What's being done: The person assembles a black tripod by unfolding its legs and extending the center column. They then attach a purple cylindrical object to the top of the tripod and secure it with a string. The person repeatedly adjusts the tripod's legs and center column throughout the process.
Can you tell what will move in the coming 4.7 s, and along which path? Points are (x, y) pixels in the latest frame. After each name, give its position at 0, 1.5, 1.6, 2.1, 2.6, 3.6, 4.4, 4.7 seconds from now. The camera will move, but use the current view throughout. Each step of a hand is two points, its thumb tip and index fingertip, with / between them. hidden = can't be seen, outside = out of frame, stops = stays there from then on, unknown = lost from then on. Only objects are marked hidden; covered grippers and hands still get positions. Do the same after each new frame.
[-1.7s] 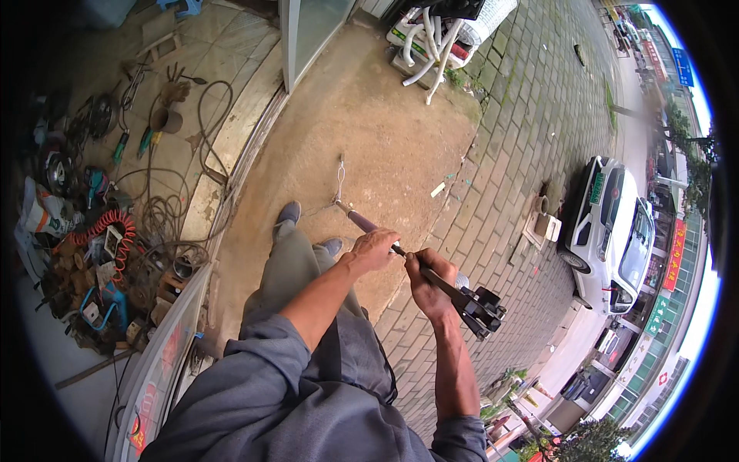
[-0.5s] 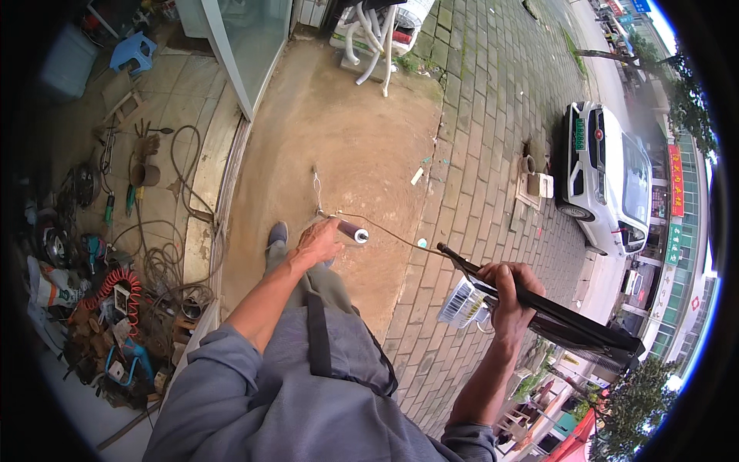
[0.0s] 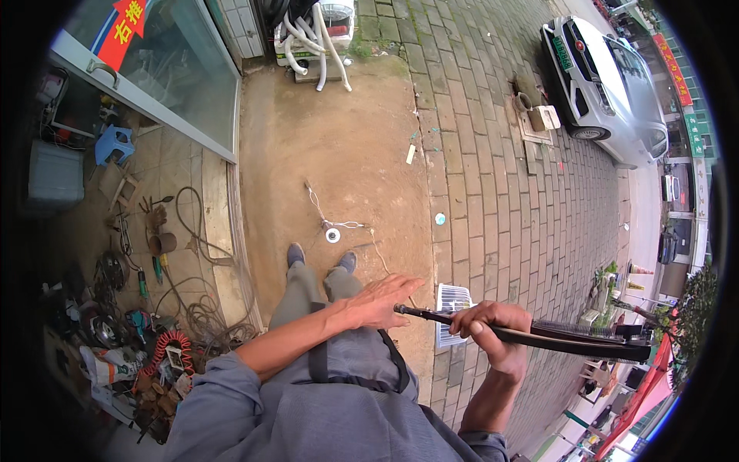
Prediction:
black folding-arm lamp with caged head and cord: (537, 335) (526, 362) (523, 368) (503, 385) (492, 388) (489, 369) (496, 378) (490, 389)
left hand: (406, 315)/(419, 282) (316, 238)/(315, 220) (315, 236)/(317, 223) (324, 233)/(324, 226) (322, 235)/(323, 228) (318, 238)/(316, 228) (317, 239)/(316, 233) (331, 306)/(343, 283)
right hand: (471, 323)/(474, 332) (479, 352)/(479, 359) (477, 356)/(477, 364) (459, 372)/(458, 379) (448, 373)/(448, 379) (445, 360)/(447, 365) (447, 364)/(450, 371) (442, 373)/(440, 380)

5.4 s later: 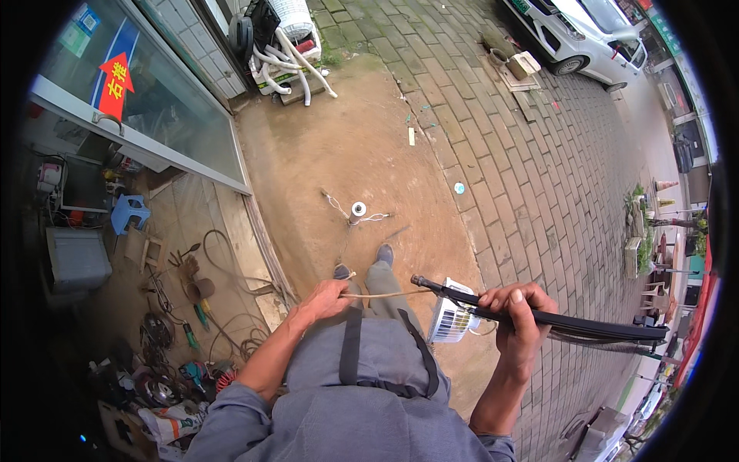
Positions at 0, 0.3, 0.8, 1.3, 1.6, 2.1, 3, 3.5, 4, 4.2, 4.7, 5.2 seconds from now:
black folding-arm lamp with caged head and cord: (548, 320) (543, 282) (507, 203) (466, 183) (451, 186) (442, 181) (417, 188) (420, 192) (421, 193) (419, 196) (401, 201) (405, 204)
left hand: (353, 299)/(343, 298) (311, 311)/(304, 311) (323, 318)/(316, 322) (330, 322)/(325, 329) (323, 318)/(317, 321) (316, 310)/(312, 313) (315, 308)/(312, 310) (318, 307)/(315, 309) (316, 306)/(314, 307) (315, 305)/(313, 306) (302, 301)/(299, 303) (305, 305)/(302, 306)
right hand: (516, 291)/(504, 302) (484, 252)/(479, 264) (423, 194)/(426, 204) (382, 190)/(391, 197) (373, 195)/(384, 200) (368, 192)/(379, 198) (356, 196)/(369, 201) stops

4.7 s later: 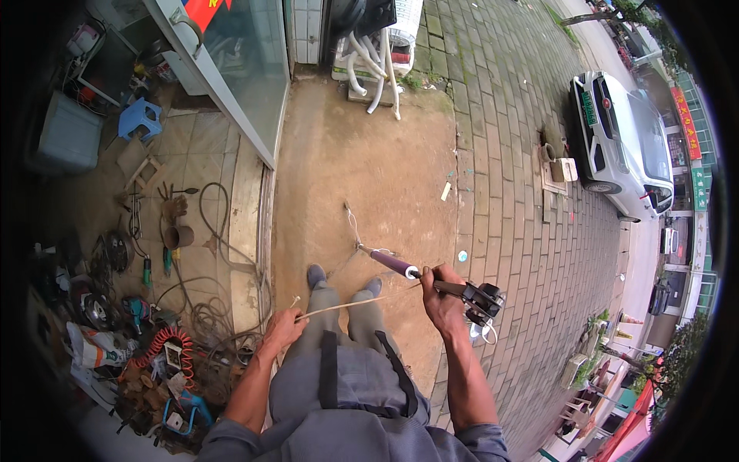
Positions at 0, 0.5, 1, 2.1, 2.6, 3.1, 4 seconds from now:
black folding-arm lamp with caged head and cord: (464, 292) (467, 298) (474, 288) (474, 286) (475, 285) (474, 287) (469, 277)

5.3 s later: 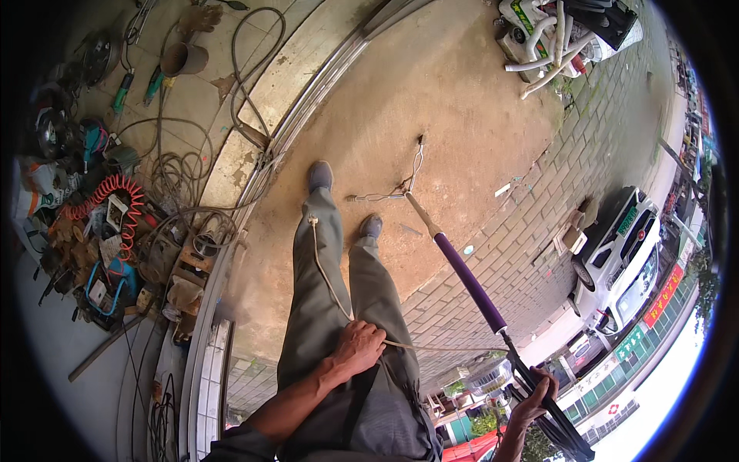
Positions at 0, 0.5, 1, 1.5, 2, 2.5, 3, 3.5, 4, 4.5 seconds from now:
black folding-arm lamp with caged head and cord: (547, 407) (548, 405) (556, 367) (551, 410) (552, 402) (544, 402) (551, 403) (548, 404) (551, 391) (560, 418)
left hand: (384, 345)/(377, 341) (380, 326)/(376, 318) (432, 337)/(426, 326) (492, 294)/(488, 306) (498, 307)/(494, 316) (499, 310)/(495, 321) (497, 307)/(494, 318) (480, 294)/(476, 297) (579, 447)/(601, 416) (583, 428)/(597, 419)
right hand: (548, 378)/(540, 373) (537, 364)/(530, 363) (535, 343)/(527, 352) (536, 370)/(531, 373) (557, 377)/(545, 380) (541, 384)/(533, 388) (544, 381)/(536, 382) (526, 359)/(527, 359) (493, 361)/(530, 349) (500, 363)/(494, 340)

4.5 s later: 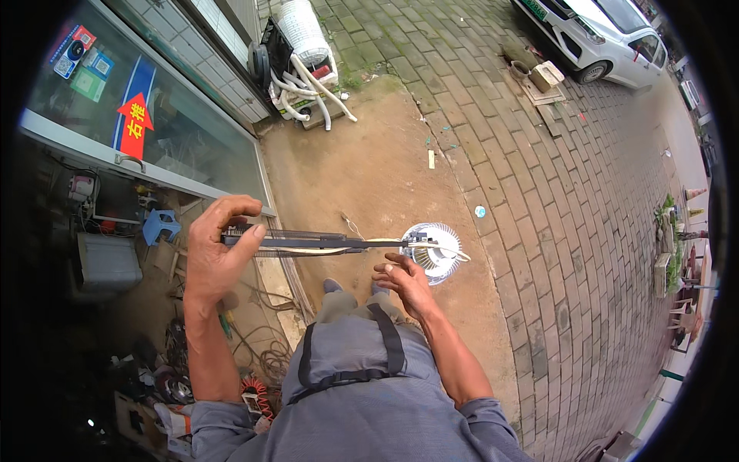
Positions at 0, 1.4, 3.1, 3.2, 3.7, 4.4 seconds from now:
black folding-arm lamp with caged head and cord: (323, 243) (334, 242) (356, 190) (358, 186) (366, 194) (363, 186)
left hand: (260, 231)/(256, 211) (279, 240)/(271, 222) (245, 214)/(278, 199) (221, 213)/(276, 197) (237, 206)/(297, 215) (240, 232)/(310, 213)
right hand: (392, 264)/(388, 255) (416, 231)/(405, 238) (564, 169)/(531, 71) (437, 191)/(466, 97) (366, 172)/(402, 133) (296, 169)/(356, 103)

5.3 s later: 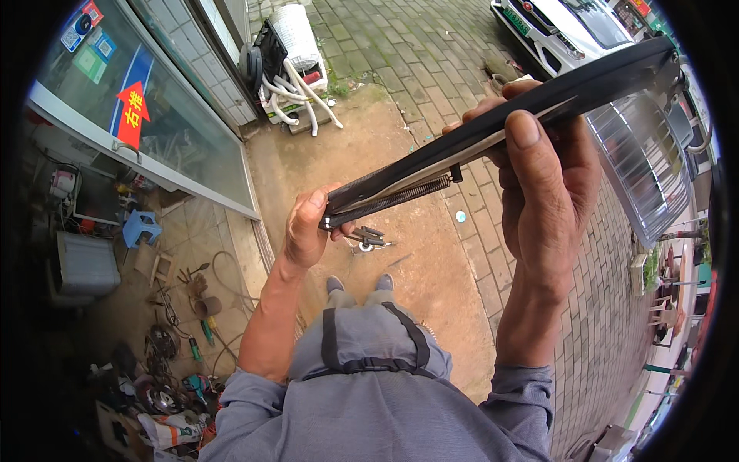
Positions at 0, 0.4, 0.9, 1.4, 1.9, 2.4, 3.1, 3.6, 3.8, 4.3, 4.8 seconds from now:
black folding-arm lamp with caged head and cord: (462, 148) (439, 130) (474, 123) (413, 109) (339, 103) (310, 127) (326, 127) (344, 133) (345, 132) (357, 129) (348, 119)
left hand: (314, 192)/(356, 202) (296, 180)/(338, 190) (341, 167)/(369, 196) (282, 175)/(329, 185) (246, 192)/(294, 197) (236, 206)/(286, 195) (223, 208)/(289, 203) (304, 231)/(299, 195) (300, 231)/(296, 190) (239, 190)/(292, 187) (242, 179)/(287, 185)
right hand: (514, 119)/(506, 85) (478, 91)/(472, 59) (528, 65)/(507, 61) (433, 41)/(422, 37) (322, 38)/(311, 48) (266, 78)/(276, 75) (282, 81)/(292, 66) (310, 71)/(320, 76) (315, 70)/(323, 79) (337, 72)/(348, 68) (332, 65)/(331, 63)

